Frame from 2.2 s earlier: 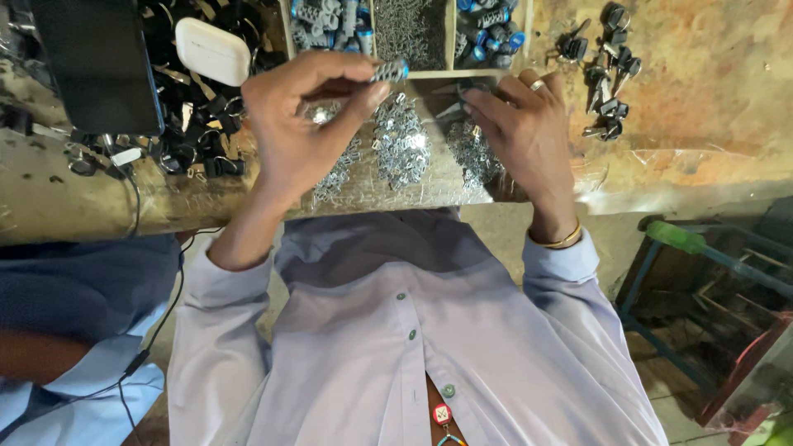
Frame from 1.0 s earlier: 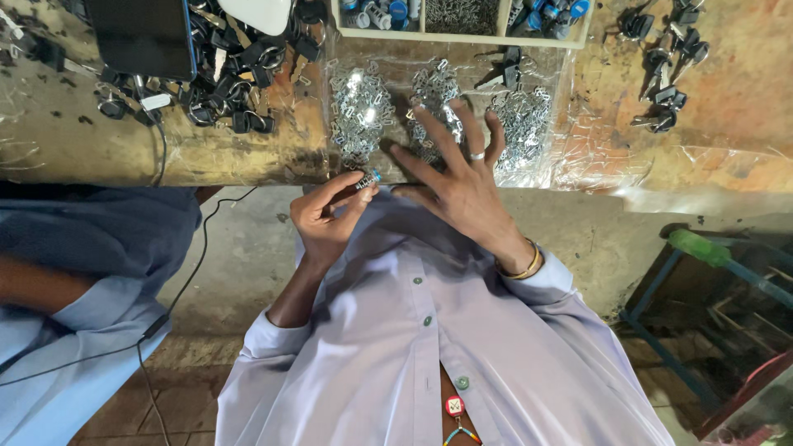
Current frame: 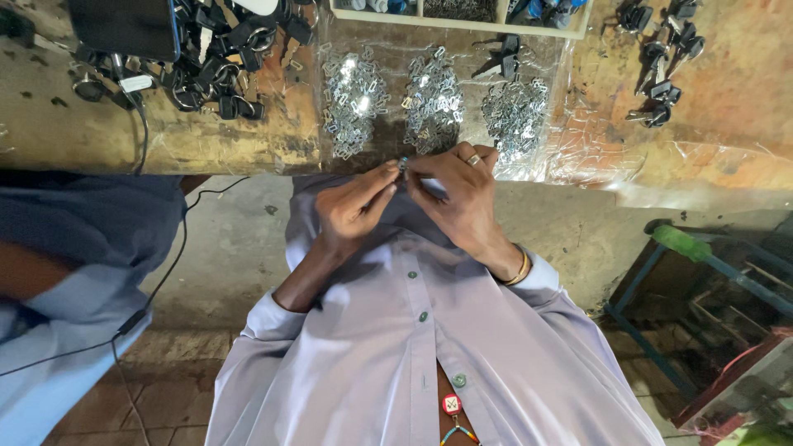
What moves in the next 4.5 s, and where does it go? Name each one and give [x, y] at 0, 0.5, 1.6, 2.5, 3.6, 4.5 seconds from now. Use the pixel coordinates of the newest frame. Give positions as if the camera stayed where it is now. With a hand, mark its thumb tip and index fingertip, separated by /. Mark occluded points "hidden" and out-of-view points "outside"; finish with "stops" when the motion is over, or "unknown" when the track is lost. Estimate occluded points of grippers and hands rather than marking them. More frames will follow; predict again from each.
metal lock cylinder with blue cap: [401, 168] [377, 168] [417, 169] [403, 172] [380, 171] [405, 172]
left hand: [391, 183]/[389, 166] [375, 182]/[368, 162] [406, 187]/[406, 170] [395, 185]/[394, 166] [373, 184]/[369, 167] [397, 185]/[395, 167]
right hand: [409, 179]/[414, 160] [407, 189]/[407, 164] [424, 183]/[439, 173] [453, 195]/[455, 188] [401, 181]/[410, 156] [436, 174]/[440, 166]

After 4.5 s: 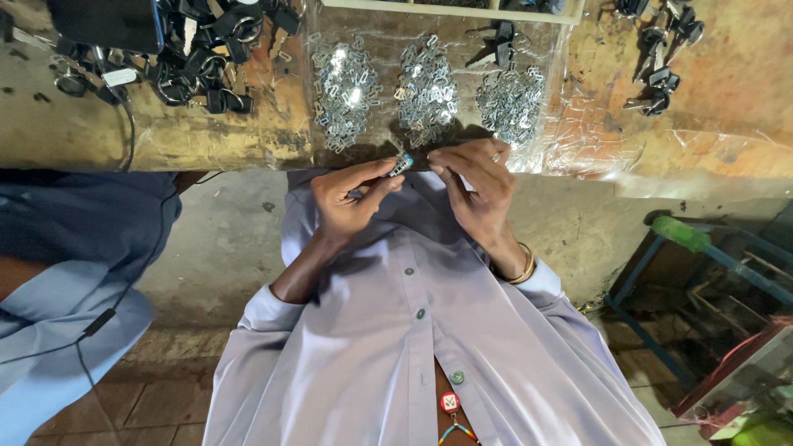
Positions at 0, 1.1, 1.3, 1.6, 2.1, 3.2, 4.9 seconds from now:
bunch of black-headed keys: [499, 45] [499, 45] [499, 45] [499, 45] [499, 45] [499, 45] [455, 156]
right hand: [431, 166]/[435, 158] [455, 162]/[477, 129] [449, 179]/[468, 146] [459, 177]/[462, 170] [420, 178]/[427, 168] [425, 180]/[432, 173] [451, 164]/[454, 142]

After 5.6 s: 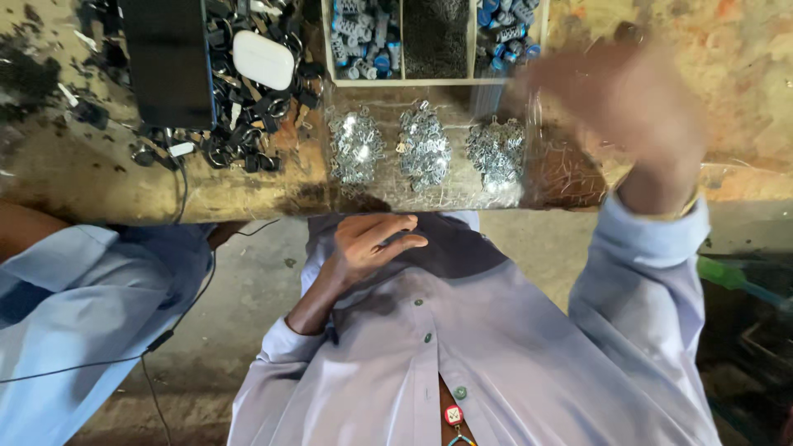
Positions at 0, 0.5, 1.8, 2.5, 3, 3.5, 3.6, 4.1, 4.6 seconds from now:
metal lock cylinder with blue cap: hidden hidden hidden [417, 56] [416, 33] [415, 41] [414, 42] [419, 35] [416, 45]
bunch of black-headed keys: [586, 61] [586, 61] [602, 86] [489, 93] [484, 95] stops
left hand: [422, 242]/[410, 220] [420, 212]/[412, 195] [488, 60]/[481, 49] [413, 49]/[415, 36] [412, 49]/[410, 19] [415, 55]/[408, 28] stops

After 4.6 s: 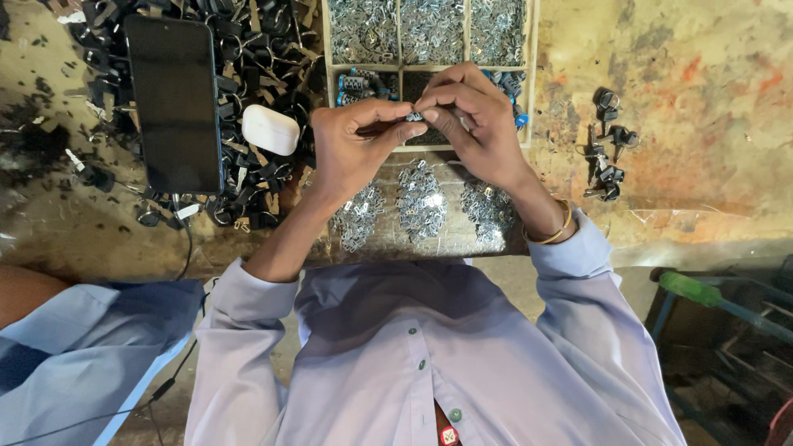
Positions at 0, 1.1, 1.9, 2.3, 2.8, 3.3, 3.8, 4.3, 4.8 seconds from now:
right hand: [428, 114]/[426, 104] [433, 108]/[436, 98] [436, 111]/[433, 100] [429, 117]/[427, 106] [427, 116]/[421, 106] [433, 110]/[425, 99] [433, 115]/[421, 106] [440, 107]/[441, 98] [442, 97]/[441, 87]

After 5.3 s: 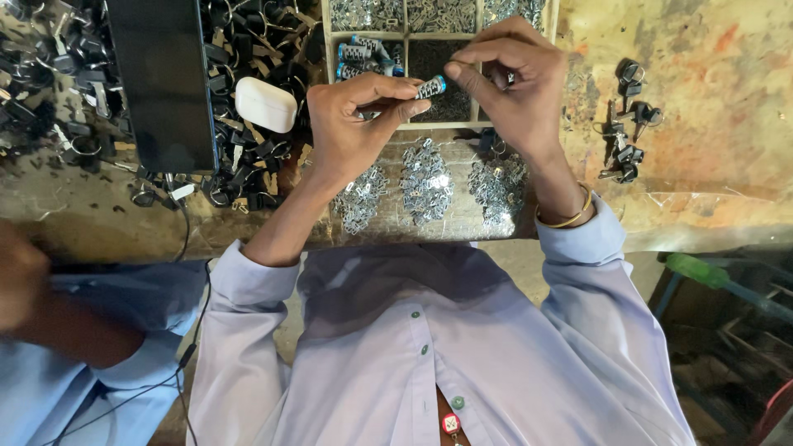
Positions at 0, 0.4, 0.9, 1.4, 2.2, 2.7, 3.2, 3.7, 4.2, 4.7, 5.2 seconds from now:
metal lock cylinder with blue cap: [430, 88] [429, 90] [425, 89] [427, 83] [384, 209] [390, 242] [419, 239] [418, 239] [414, 237] [425, 238] [412, 240]
left hand: [416, 101]/[413, 91] [418, 104]/[411, 92] [418, 102]/[413, 88] [419, 96]/[411, 82] [378, 217]/[372, 200] [388, 251]/[382, 233] [414, 248]/[410, 231] [414, 249]/[410, 234] [411, 249]/[407, 232] [415, 249]/[413, 237] [409, 251]/[405, 235]
right hand: [454, 65]/[458, 57] [450, 83]/[444, 74] [445, 95]/[434, 76] [488, 106]/[485, 95] [438, 253]/[448, 230] [429, 251]/[428, 248] [435, 244]/[443, 231] [464, 224]/[470, 210] [451, 254]/[451, 249] [431, 246]/[439, 240] [449, 238]/[469, 212]

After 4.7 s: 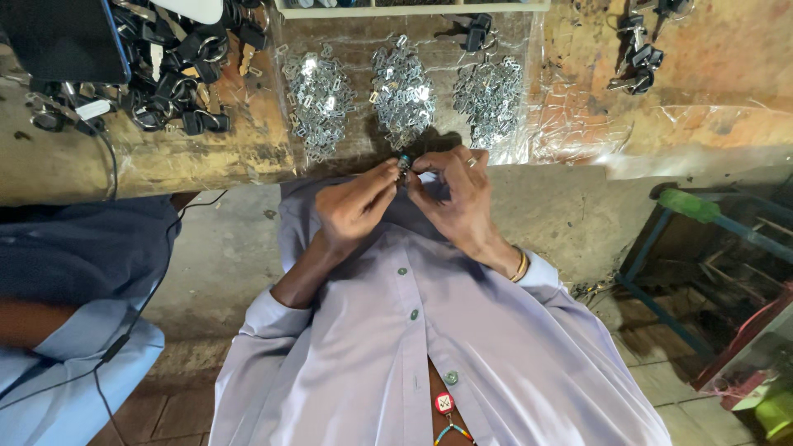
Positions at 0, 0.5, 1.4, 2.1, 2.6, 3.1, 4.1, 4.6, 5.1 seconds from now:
metal lock cylinder with blue cap: [404, 166] [390, 169] [396, 165] [376, 170] [382, 169] [386, 168] [386, 170] [396, 174] [381, 172]
left hand: [393, 181]/[390, 165] [386, 182]/[381, 164] [385, 181]/[381, 165] [371, 184]/[365, 168] [377, 182]/[370, 166] [380, 183]/[373, 166] [379, 183]/[374, 167] [387, 189]/[384, 176] [372, 186]/[368, 169]
right hand: [411, 176]/[420, 167] [432, 166]/[454, 133] [407, 176]/[411, 163] [405, 181]/[420, 155] [418, 175]/[425, 158] [399, 180]/[400, 170] [407, 175]/[407, 167] [404, 188]/[413, 178] [419, 180]/[430, 157]

